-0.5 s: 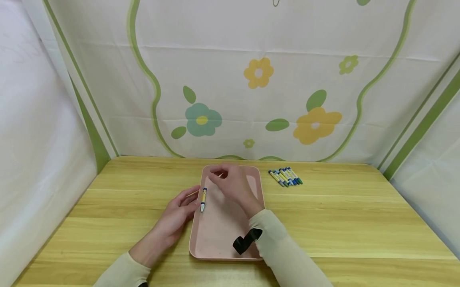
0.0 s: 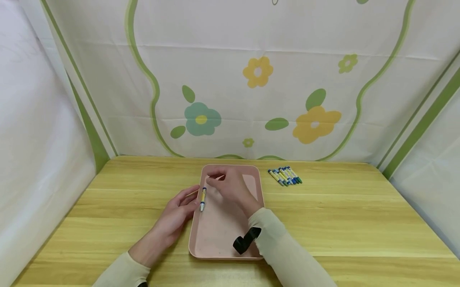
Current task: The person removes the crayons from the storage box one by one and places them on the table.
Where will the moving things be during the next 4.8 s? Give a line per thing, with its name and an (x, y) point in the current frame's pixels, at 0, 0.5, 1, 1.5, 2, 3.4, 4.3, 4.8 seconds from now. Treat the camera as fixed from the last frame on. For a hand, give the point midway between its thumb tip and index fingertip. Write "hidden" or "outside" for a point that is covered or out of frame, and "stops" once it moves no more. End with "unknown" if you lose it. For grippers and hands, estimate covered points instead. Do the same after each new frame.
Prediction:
white crayon with yellow and blue wrapper: (203, 199) (203, 199) (204, 198) (210, 194) (211, 194) (210, 182) (218, 174) (237, 166)
right hand: (205, 177) (205, 185) (203, 191) (203, 191) (205, 197) (208, 182) (215, 173) (235, 166)

